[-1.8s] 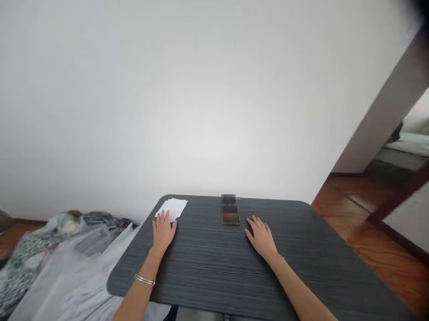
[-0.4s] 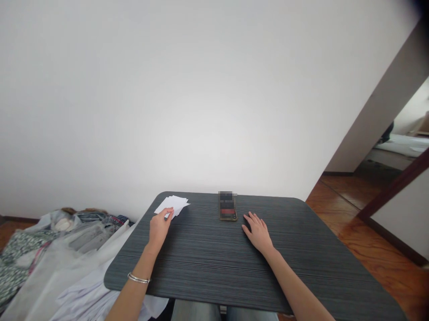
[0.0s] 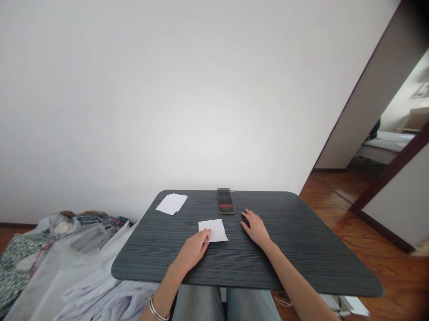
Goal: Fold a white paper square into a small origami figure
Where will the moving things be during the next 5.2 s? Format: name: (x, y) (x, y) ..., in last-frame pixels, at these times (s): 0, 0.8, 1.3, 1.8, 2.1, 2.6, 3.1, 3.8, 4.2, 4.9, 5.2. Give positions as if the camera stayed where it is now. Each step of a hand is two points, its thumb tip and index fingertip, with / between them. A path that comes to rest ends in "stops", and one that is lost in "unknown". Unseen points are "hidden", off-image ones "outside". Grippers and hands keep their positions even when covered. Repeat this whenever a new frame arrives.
white paper square: (213, 231) (224, 231) (225, 231) (229, 237) (229, 240) (229, 237) (226, 233) (223, 240) (226, 240) (229, 240) (230, 241)
left hand: (208, 241)/(212, 239) (224, 250)/(224, 231) (219, 241)/(223, 238) (215, 240)/(220, 242) (217, 245)/(219, 236) (214, 242)/(216, 236) (214, 242)/(207, 245) (216, 243)/(210, 233) (218, 245)/(212, 229) (222, 242)/(213, 228) (222, 243)/(213, 228)
right hand: (244, 222)/(242, 213) (242, 243)/(233, 233) (247, 241)/(238, 233) (238, 243)/(234, 235) (242, 243)/(238, 235) (240, 248)/(239, 240) (239, 239)/(241, 249) (236, 249)/(238, 254) (238, 256)/(241, 260) (240, 250)/(242, 258) (241, 251)/(247, 247)

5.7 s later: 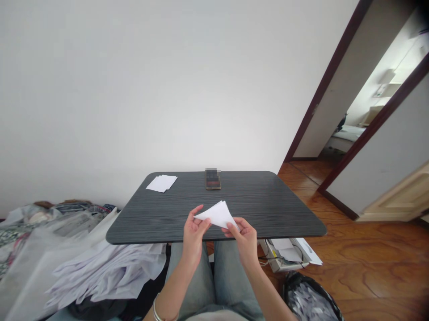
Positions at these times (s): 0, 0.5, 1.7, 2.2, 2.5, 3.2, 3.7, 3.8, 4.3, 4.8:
left hand: (210, 218)/(202, 206) (205, 216)/(202, 211) (204, 218)/(200, 221) (205, 218)/(198, 214) (206, 218)/(198, 213) (209, 219)/(203, 211) stops
right hand: (228, 222)/(229, 221) (228, 224)/(229, 218) (233, 221)/(237, 229) (233, 222)/(238, 228) (234, 221)/(238, 225) (232, 221)/(231, 226) (233, 220)/(230, 227) (233, 219)/(231, 226) (233, 221)/(232, 224) (234, 220)/(232, 228)

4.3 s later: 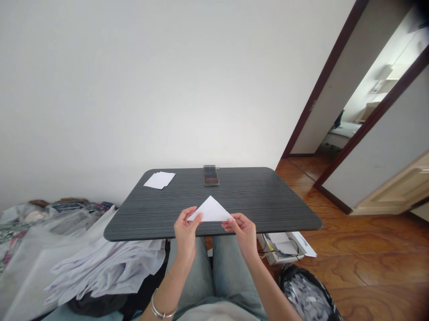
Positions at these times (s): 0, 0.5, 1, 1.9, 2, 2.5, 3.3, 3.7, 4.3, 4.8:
white paper square: (210, 210) (210, 210) (209, 211) (208, 211) (208, 211) (206, 213) (211, 224) (207, 215) (204, 213) (203, 218)
left hand: (202, 214)/(196, 208) (204, 214)/(197, 207) (205, 215)/(198, 208) (204, 215)/(197, 209) (204, 215)/(198, 210) (203, 215)/(197, 210) (216, 230)/(214, 221) (212, 217)/(211, 215) (210, 218)/(206, 224) (207, 217)/(207, 220)
right hand: (229, 217)/(228, 219) (230, 215)/(228, 224) (227, 218)/(228, 212) (227, 216)/(229, 220) (227, 216)/(229, 221) (227, 216)/(232, 215) (227, 215)/(229, 220) (218, 223)/(218, 227) (216, 224)/(219, 227) (220, 225)/(220, 219)

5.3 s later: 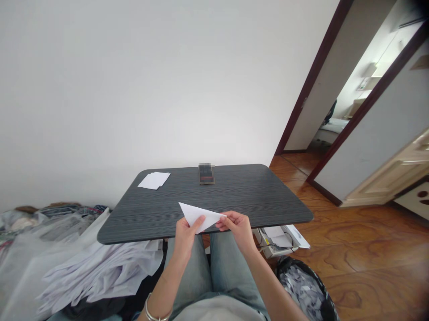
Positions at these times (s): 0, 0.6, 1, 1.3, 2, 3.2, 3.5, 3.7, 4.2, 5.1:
white paper square: (199, 217) (198, 217) (197, 216) (196, 219) (196, 219) (199, 223) (200, 223) (203, 224) (206, 227) (205, 227)
left hand: (205, 216)/(205, 215) (205, 215)/(204, 215) (204, 216)/(202, 210) (201, 214)/(198, 209) (200, 213)/(199, 211) (195, 211)/(197, 212) (196, 212)/(198, 212) (199, 212)/(201, 212) (204, 214)/(206, 214) (197, 211)/(198, 216)
right hand: (220, 216)/(218, 216) (222, 214)/(220, 215) (222, 215)/(220, 219) (219, 217)/(218, 217) (223, 215)/(218, 219) (219, 219)/(218, 224) (218, 220)/(218, 225) (217, 221)/(217, 226) (213, 224)/(215, 229) (214, 224)/(215, 229)

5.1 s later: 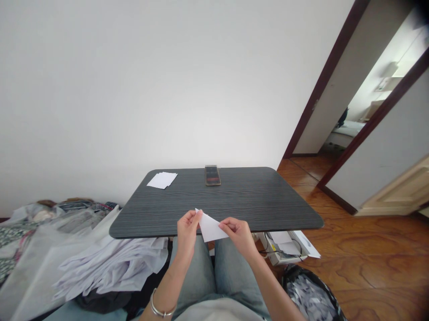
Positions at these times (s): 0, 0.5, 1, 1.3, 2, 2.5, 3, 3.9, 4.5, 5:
white paper square: (210, 227) (213, 228) (219, 223) (226, 231) (223, 231) (223, 231) (223, 235) (217, 238) (215, 233) (214, 232)
left hand: (202, 211)/(203, 217) (206, 214)/(200, 211) (214, 220)/(211, 224) (221, 226)/(218, 231) (218, 224)/(213, 230) (218, 225)/(213, 231) (218, 224)/(215, 229) (216, 225)/(217, 225) (216, 226)/(212, 222) (215, 225)/(212, 220)
right hand: (219, 225)/(219, 231) (219, 223)/(219, 229) (225, 217)/(224, 222) (225, 213)/(223, 218) (225, 217)/(222, 222) (225, 217)/(224, 222) (225, 214)/(223, 216) (224, 218)/(224, 215) (227, 214)/(227, 212) (229, 216)/(231, 215)

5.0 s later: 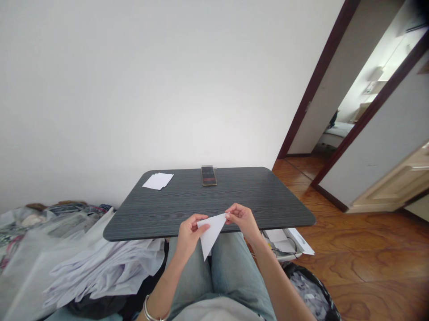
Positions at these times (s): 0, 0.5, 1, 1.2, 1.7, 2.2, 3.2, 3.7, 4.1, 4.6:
white paper square: (210, 232) (210, 233) (211, 232) (211, 232) (209, 233) (211, 233) (211, 230) (212, 229) (210, 225) (211, 223)
right hand: (225, 215)/(227, 214) (224, 214)/(227, 215) (225, 212)/(224, 215) (225, 212)/(225, 216) (224, 212)/(223, 216) (226, 210)/(226, 215) (222, 211)/(222, 217) (218, 216)/(219, 221) (216, 218)/(217, 223) (216, 219)/(218, 225)

